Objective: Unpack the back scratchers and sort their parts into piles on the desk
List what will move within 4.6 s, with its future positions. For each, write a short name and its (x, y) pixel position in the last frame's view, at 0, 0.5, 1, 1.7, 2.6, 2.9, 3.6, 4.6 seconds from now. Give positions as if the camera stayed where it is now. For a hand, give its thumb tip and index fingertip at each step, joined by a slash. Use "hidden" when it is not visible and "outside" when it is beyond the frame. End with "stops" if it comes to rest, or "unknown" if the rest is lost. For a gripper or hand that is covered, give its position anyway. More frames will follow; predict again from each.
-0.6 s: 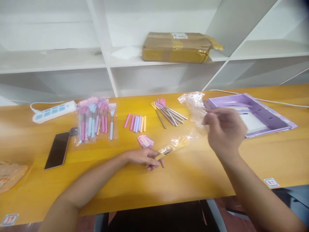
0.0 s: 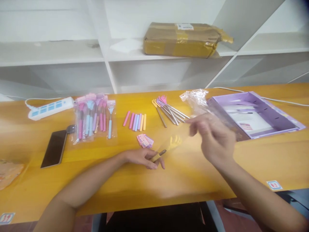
yellow claw with metal shaft: (170, 146) (170, 144) (175, 139) (174, 173) (213, 102) (180, 99) (176, 106) (176, 106)
yellow handle grip: (154, 158) (155, 157) (159, 147) hidden (117, 116) (123, 119) (125, 121) (125, 121)
clear plastic wrapper: (193, 121) (210, 87) hidden hidden hidden hidden hidden hidden
blue claw with metal shaft: (111, 112) (111, 112) (111, 112) (111, 112) (111, 112) (111, 112) (110, 111) (153, 154)
blue handle grip: (110, 129) (110, 129) (110, 129) (110, 129) hidden hidden (108, 136) (148, 186)
clear plastic wrapper: (112, 121) (112, 121) (112, 121) (112, 121) (112, 121) (112, 121) (111, 119) (150, 168)
pink label card: (111, 103) (111, 103) (111, 103) (111, 103) (111, 103) (111, 103) (111, 104) (156, 136)
left hand: (158, 170)/(163, 170) (159, 159)/(160, 167) (160, 150)/(157, 156) (154, 161)/(150, 164) (118, 122)/(116, 110) (122, 123)/(122, 113) (113, 120)/(107, 113) (157, 152)/(155, 143)
right hand: (200, 124)/(192, 137) (213, 84)/(217, 92) (169, 141)/(167, 139) (153, 167)/(163, 173) (193, 106)/(189, 111) (178, 102)/(178, 104) (178, 101)/(175, 102) (158, 139)/(157, 133)

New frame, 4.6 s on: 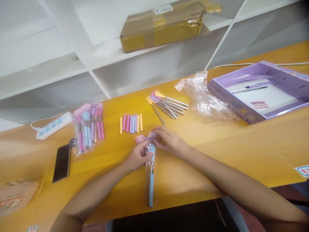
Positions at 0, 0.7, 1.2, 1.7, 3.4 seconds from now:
blue claw with metal shaft: (152, 157) (152, 154) (152, 155) (150, 163) (165, 141)
blue handle grip: (151, 190) (144, 188) (142, 189) (133, 191) (154, 155)
clear plastic wrapper: (151, 171) (148, 169) (147, 171) (142, 177) (201, 76)
pink label card: (153, 137) (155, 138) (156, 140) (162, 127) (149, 144)
left hand: (155, 153)/(154, 144) (157, 156)/(159, 147) (157, 157)/(161, 146) (152, 168)/(164, 158) (154, 156)/(160, 164)
right hand: (155, 140)/(152, 134) (162, 136)/(157, 134) (162, 137)/(158, 136) (162, 124)/(162, 129) (218, 44)/(209, 65)

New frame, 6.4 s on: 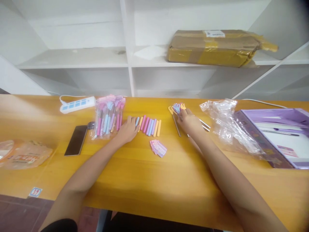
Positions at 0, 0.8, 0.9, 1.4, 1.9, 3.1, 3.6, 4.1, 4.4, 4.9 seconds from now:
blue claw with metal shaft: (178, 111) (176, 121) stops
blue claw with metal shaft: (110, 108) (110, 108) (109, 108) (109, 111) (156, 146) (157, 163) (158, 167) (161, 159) (192, 144) (185, 147)
blue handle grip: (105, 124) (105, 124) (104, 127) (103, 126) (144, 175) (138, 184) (131, 175) (135, 172) (169, 160) (167, 159)
clear plastic wrapper: hidden hidden (105, 119) (105, 119) (147, 161) (144, 175) (142, 174) (148, 167) (199, 141) (231, 121)
pink label card: hidden hidden hidden (110, 99) (163, 127) (169, 148) (181, 138) (162, 148) stops
left hand: (138, 124)/(136, 120) (109, 109)/(102, 105) (111, 111)/(104, 109) (108, 109)/(107, 108) (150, 155)/(155, 150) (164, 169)/(165, 146) (164, 178)/(168, 177) (165, 164)/(165, 172) (164, 169)/(169, 172) (168, 164)/(167, 172)
right hand: (180, 117)/(180, 115) (188, 137)/(188, 140) (186, 138)/(186, 141) (185, 139)/(185, 143) (176, 147)/(175, 134) (177, 145)/(173, 147) (183, 136)/(181, 141) (171, 159)/(170, 158) (224, 118)/(219, 133) (221, 125)/(216, 132)

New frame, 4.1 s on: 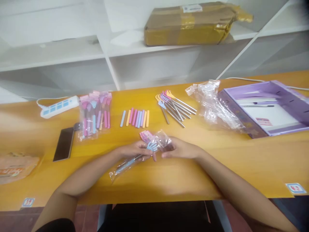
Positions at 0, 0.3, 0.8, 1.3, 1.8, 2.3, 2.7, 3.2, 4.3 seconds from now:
blue claw with metal shaft: (149, 150) (176, 130) (171, 134) (173, 135) (183, 147) (184, 153) (206, 168) (282, 124) (167, 108)
blue handle grip: (125, 166) (157, 149) (155, 149) (156, 148) (160, 151) (163, 156) (172, 164) (110, 108) (118, 118)
clear plastic wrapper: (138, 159) (180, 126) (206, 102) (219, 103) hidden hidden hidden hidden hidden
left hand: (153, 153)/(155, 161) (151, 159)/(158, 161) (155, 153)/(156, 160) (155, 151)/(155, 158) (160, 155)/(157, 158) (161, 158)/(154, 159) (170, 167)/(159, 166) (109, 114)/(108, 111) (107, 114)/(101, 108)
right hand: (157, 148)/(158, 147) (199, 100)/(197, 115) (197, 107)/(194, 115) (227, 82)/(231, 88) (167, 160)/(178, 152) (166, 152)/(174, 161) (180, 159)/(192, 173) (295, 116)/(300, 129) (168, 111)/(169, 113)

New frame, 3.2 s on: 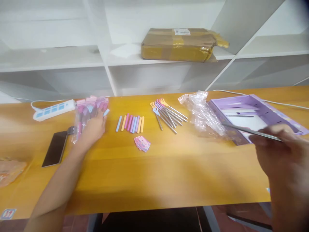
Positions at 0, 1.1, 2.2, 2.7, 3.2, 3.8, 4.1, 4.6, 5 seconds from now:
blue claw with metal shaft: (256, 133) (161, 115) (165, 122) stops
blue handle grip: (106, 113) (113, 124) stops
purple claw with metal shaft: hidden hidden (144, 155) (144, 159) (145, 160) (144, 159) (143, 159) (142, 161) (172, 140)
purple handle grip: hidden hidden (130, 187) (122, 181) (120, 180) (120, 181) (118, 178) (115, 180) (147, 160)
clear plastic wrapper: hidden hidden (136, 176) (131, 173) (130, 174) (130, 174) (129, 172) (132, 171) (168, 141)
lilac label card: hidden hidden (152, 138) (152, 144) (151, 149) (153, 147) (158, 143) (147, 145) (147, 145)
left hand: (105, 119)/(104, 116) (103, 119)/(97, 114) (152, 155)/(151, 144) (153, 159)/(154, 153) (153, 162)/(153, 160) (152, 160)/(154, 153) (151, 161)/(155, 152) (149, 166)/(154, 163) (146, 172)/(155, 168)
right hand: (263, 127)/(268, 138) (161, 119)/(163, 120) (151, 150)/(151, 152) (155, 146)/(152, 143) (155, 149)/(150, 145) (159, 145)/(156, 143) (162, 139)/(162, 143) (154, 146)/(151, 144) (193, 115)/(192, 122)

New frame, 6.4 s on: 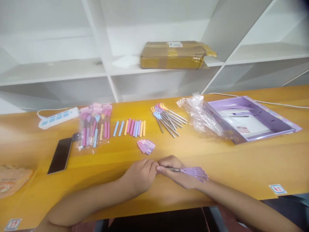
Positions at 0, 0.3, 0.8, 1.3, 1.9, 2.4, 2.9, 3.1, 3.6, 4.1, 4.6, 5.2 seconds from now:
purple claw with metal shaft: (187, 171) (191, 172) (195, 171) (192, 172) (188, 178) (216, 207) (219, 122) (173, 111) (163, 116) (163, 118) hidden hidden
purple handle grip: (157, 168) (159, 170) (160, 169) (155, 164) (151, 176) (148, 201) (112, 127) (114, 126) (118, 125) stops
packaged pink back scratcher: (109, 122) (109, 122) (109, 122) (109, 122) (109, 122) (109, 122) (109, 122) (109, 122) (109, 122) (132, 128) (161, 134) (147, 160)
left hand: (156, 170)/(153, 174) (159, 168)/(150, 172) (160, 171)/(148, 171) (155, 163)/(148, 165) (141, 174)/(143, 178) (146, 191)/(145, 191) (110, 132)/(111, 126) (117, 126)/(119, 123) (111, 122)/(110, 119) unknown
right hand: (155, 170)/(170, 174) (159, 165)/(174, 177) (166, 166)/(187, 176) (159, 167)/(174, 173) (161, 172)/(171, 184) (197, 201)/(209, 213) (209, 117)/(211, 129) (171, 116)/(177, 118) (164, 117)/(164, 118) (167, 126)/(168, 128) (162, 135)/(158, 134) (156, 138)/(160, 135)

